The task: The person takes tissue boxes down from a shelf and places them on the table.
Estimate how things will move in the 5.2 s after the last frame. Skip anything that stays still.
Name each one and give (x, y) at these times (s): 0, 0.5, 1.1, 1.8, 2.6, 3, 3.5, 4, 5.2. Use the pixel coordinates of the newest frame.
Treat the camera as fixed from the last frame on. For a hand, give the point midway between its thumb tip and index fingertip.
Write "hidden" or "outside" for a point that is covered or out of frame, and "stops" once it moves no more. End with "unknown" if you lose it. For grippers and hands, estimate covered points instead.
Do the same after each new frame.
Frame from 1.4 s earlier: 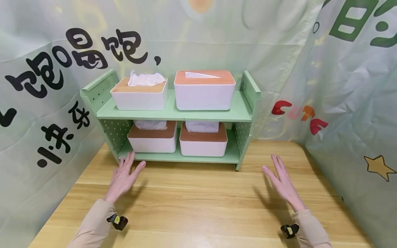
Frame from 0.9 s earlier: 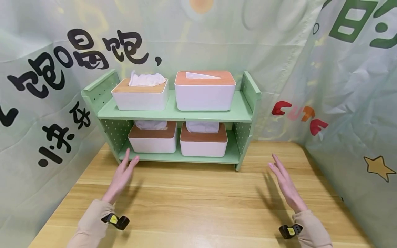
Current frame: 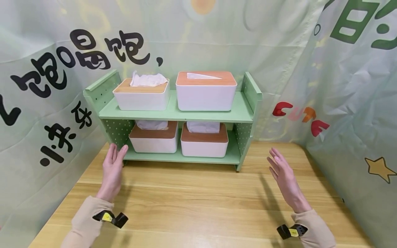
left hand: (119, 144) (107, 137) (95, 125) (98, 112) (101, 108) stops
right hand: (279, 153) (277, 146) (280, 134) (270, 124) (257, 115) (254, 111) (247, 107) (243, 101) (231, 85)

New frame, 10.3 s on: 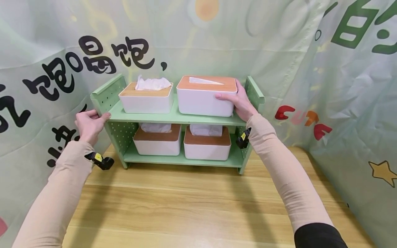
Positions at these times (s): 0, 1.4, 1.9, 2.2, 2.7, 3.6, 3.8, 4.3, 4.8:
large white tissue box with wooden lid: (207, 95) (209, 96) (212, 93) (213, 93) (217, 98) (226, 121) (229, 126) (241, 141) (247, 156)
right hand: (224, 87) (227, 87) (231, 84) (233, 84) (238, 87) (251, 109) (255, 116) (266, 133) (271, 152)

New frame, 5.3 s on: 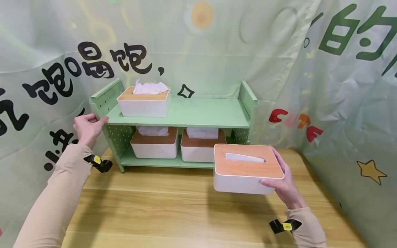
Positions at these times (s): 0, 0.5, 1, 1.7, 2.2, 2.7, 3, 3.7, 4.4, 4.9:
large white tissue box with wooden lid: (247, 168) (254, 175) (265, 177) (277, 180) (275, 178) (271, 175) (269, 171) (268, 168) (268, 166) (267, 161)
right hand: (269, 163) (276, 171) (286, 173) (298, 176) (295, 174) (292, 171) (290, 168) (289, 163) (292, 158) (290, 153)

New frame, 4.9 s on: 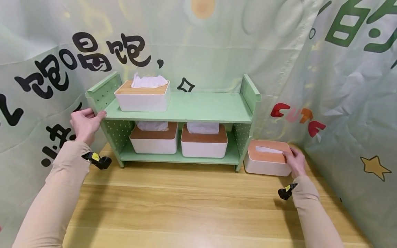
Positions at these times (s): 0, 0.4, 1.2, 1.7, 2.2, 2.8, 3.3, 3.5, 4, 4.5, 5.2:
right hand: (292, 149) (290, 147) (291, 146) (291, 146) (295, 145) (302, 141) (302, 134) (303, 132) (306, 125) (304, 118) (295, 109)

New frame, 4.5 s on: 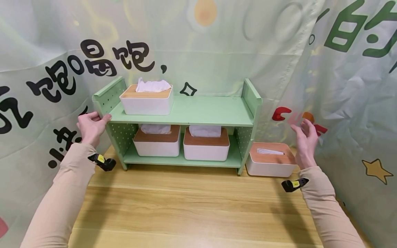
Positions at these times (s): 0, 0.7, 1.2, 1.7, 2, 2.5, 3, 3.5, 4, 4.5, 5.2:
right hand: (305, 121) (296, 112) (284, 109) (269, 110) (253, 111) (223, 104) (201, 97) (184, 94) (173, 93) (164, 93) (163, 92)

